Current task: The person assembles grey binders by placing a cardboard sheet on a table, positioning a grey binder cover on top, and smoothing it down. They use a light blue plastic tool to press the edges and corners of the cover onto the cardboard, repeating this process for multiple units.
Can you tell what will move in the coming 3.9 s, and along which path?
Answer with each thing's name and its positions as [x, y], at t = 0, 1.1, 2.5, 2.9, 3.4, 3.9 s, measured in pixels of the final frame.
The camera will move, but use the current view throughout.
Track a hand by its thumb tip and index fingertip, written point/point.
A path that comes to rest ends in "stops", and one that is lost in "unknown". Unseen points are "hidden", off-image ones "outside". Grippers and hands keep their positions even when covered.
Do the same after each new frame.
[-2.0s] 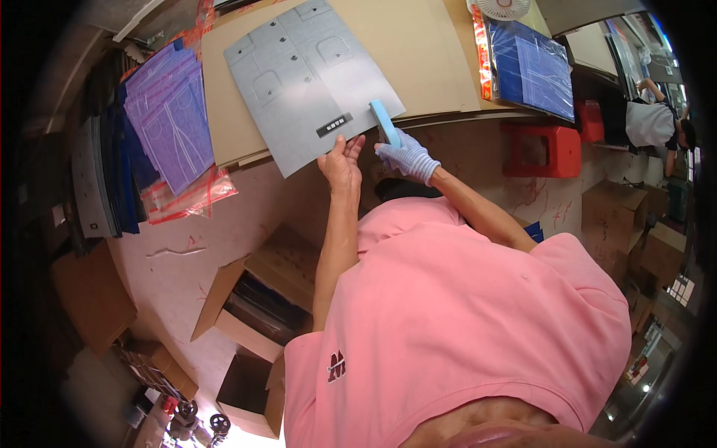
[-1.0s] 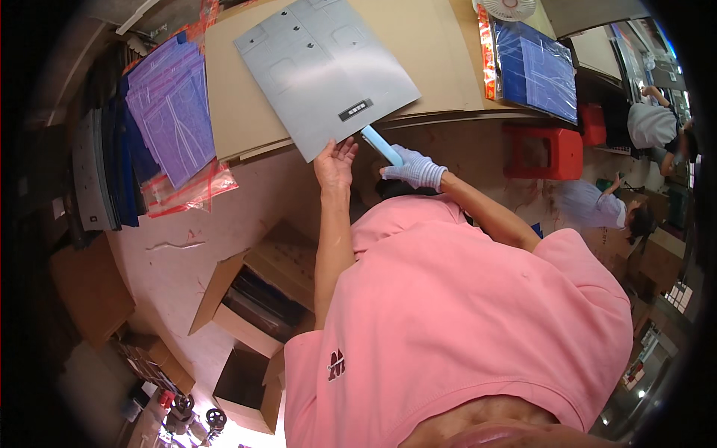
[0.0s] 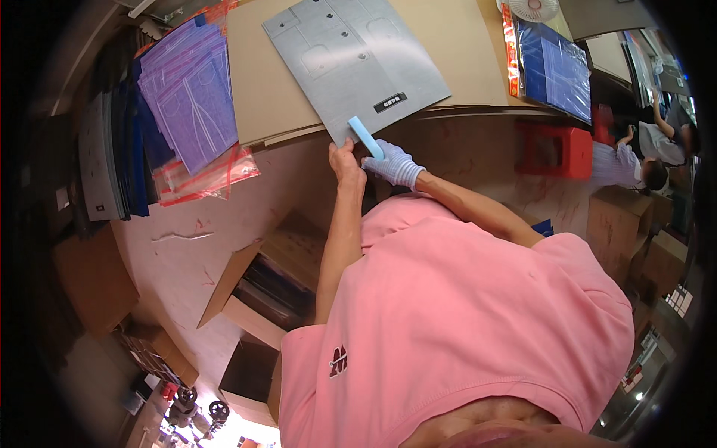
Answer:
light blue stapler: [366, 138] [477, 20] outside outside stops
grey shirt-print cardboard cover: [354, 62] outside hidden hidden hidden outside
grey shirt-print cardboard cover: [443, 45] [443, 45] [443, 45] [443, 45] [350, 65] [346, 58]
left hand: [347, 137]/[343, 134] [236, 64]/[229, 54] outside outside [261, 102]/[240, 105] [252, 96]/[235, 96]
right hand: [363, 163]/[372, 153] [468, 30]/[491, 28] [455, 6]/outside [400, 58]/[400, 41] [404, 54]/[402, 38] [398, 55]/[398, 38]

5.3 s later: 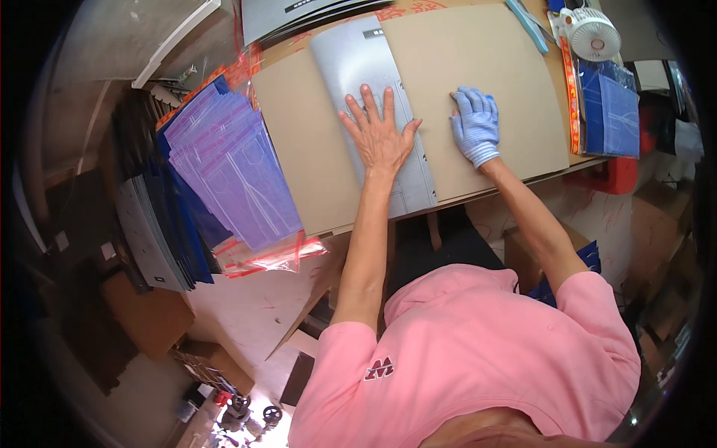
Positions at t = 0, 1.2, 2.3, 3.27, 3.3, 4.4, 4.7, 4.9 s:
grey shirt-print cardboard cover: [420, 112] [459, 94] [464, 109] [413, 112] [411, 110] [399, 122] stops
left hand: [418, 123]/[388, 89] [403, 143]/[364, 133] [393, 190]/[379, 173] [411, 155]/[394, 118] [409, 159]/[391, 122] [395, 154]/[379, 127] [406, 161]/[394, 130] [406, 161]/[394, 132]
right hand: [456, 114]/[456, 94] [337, 102]/[320, 78] [328, 77]/[313, 59] [517, 121]/[530, 106] [525, 115]/[542, 101] [407, 138]/[411, 99] [411, 119]/[412, 87] [406, 92]/[411, 61]

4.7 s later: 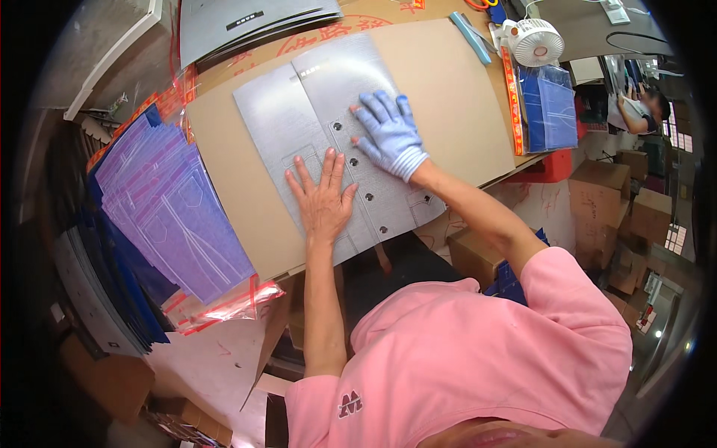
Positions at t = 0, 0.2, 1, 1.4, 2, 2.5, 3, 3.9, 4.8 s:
grey shirt-print cardboard cover: [336, 148] [337, 148] [335, 149] [334, 148] [336, 148] [335, 146] [342, 149] [357, 152] [340, 146]
left hand: [354, 186]/[340, 155] [354, 186]/[339, 157] [350, 186]/[338, 159] [348, 186]/[336, 159] [348, 186]/[336, 159] [348, 185]/[336, 157] [351, 184]/[339, 157] [341, 177]/[327, 151] [358, 187]/[345, 157]
right hand: [357, 141]/[357, 107] [350, 113]/[355, 80] [348, 116]/[352, 84] [344, 115]/[350, 84] [345, 122]/[350, 93] [347, 136]/[350, 106] [390, 205]/[392, 177] [441, 165]/[440, 151] [378, 153]/[378, 126]

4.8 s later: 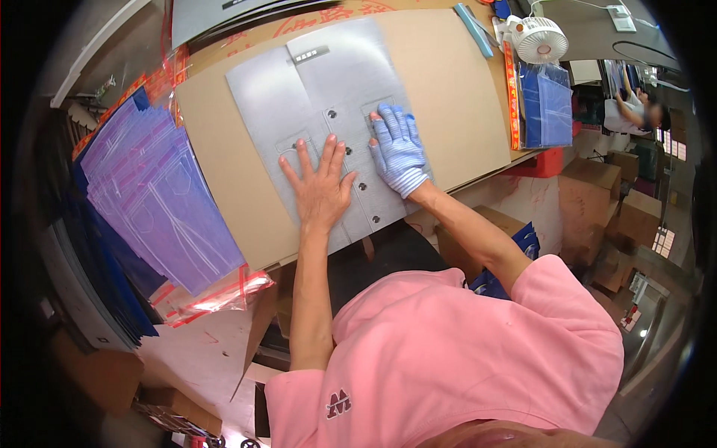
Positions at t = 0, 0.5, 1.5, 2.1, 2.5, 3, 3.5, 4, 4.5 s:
light blue stapler: [474, 30] [474, 30] [474, 30] [474, 30] [474, 30] [467, 24] [462, 19] [467, 151] [427, 221]
grey shirt-print cardboard cover: [334, 132] [327, 138] [327, 134] [326, 140] [326, 133] [322, 142] [332, 142] [333, 136] [343, 139]
left hand: [352, 175]/[340, 144] [344, 178]/[335, 150] [342, 176]/[332, 149] [346, 180]/[335, 156] [341, 175]/[332, 149] [363, 243]/[355, 253] [366, 225]/[365, 232] [362, 219]/[362, 224] [377, 206]/[379, 209]
right hand: [373, 141]/[375, 113] [333, 60]/[322, 40] [371, 105]/[357, 97] [327, 23]/[317, 19] [411, 221]/[403, 217] [478, 50]/[478, 23] [466, 35]/[474, 21] [486, 146]/[443, 152] [423, 244]/[420, 226]

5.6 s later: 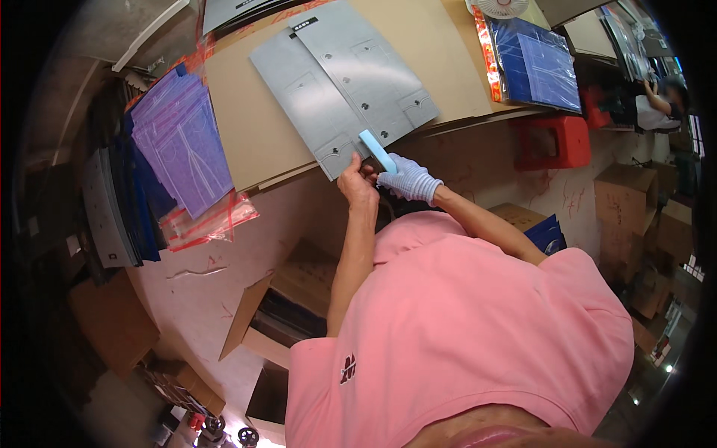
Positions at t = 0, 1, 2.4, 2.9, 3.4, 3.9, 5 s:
light blue stapler: [378, 151] [442, 80] [436, 88] [433, 82] [441, 107] [393, 153] [395, 131]
grey shirt-print cardboard cover: [342, 84] [325, 103] [309, 104] [309, 103] [307, 100] [310, 96] [321, 88]
left hand: [352, 151]/[357, 156] [322, 168]/[305, 166] [320, 175]/[329, 176] [335, 166]/[336, 166] [332, 155]/[335, 153] [338, 145]/[340, 150] [306, 159]/[313, 159]
right hand: [377, 178]/[386, 170] [437, 100]/[454, 87] [395, 143]/[379, 126] [434, 103]/[453, 75] [455, 101]/[428, 111] [392, 175]/[392, 174] [386, 150]/[389, 153]

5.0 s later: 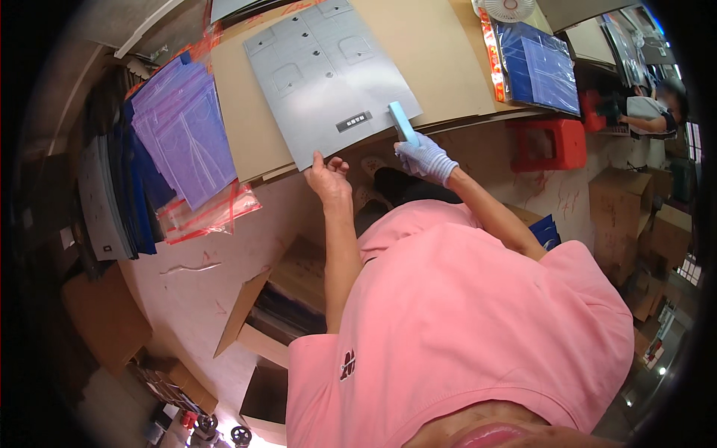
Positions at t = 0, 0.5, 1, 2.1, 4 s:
light blue stapler: [403, 125] [367, 154] [365, 151] outside outside
grey shirt-print cardboard cover: [328, 81] [340, 76] [345, 73] outside outside
stack of grey covers: [241, 15] [241, 15] [241, 15] hidden outside
left hand: [313, 150]/[319, 152] [349, 149]/[345, 146] [353, 151]/[348, 144] [209, 35]/[206, 38] outside/[230, 5]
right hand: [394, 144]/[396, 147] [367, 180]/[372, 170] [367, 175]/[370, 171] outside outside

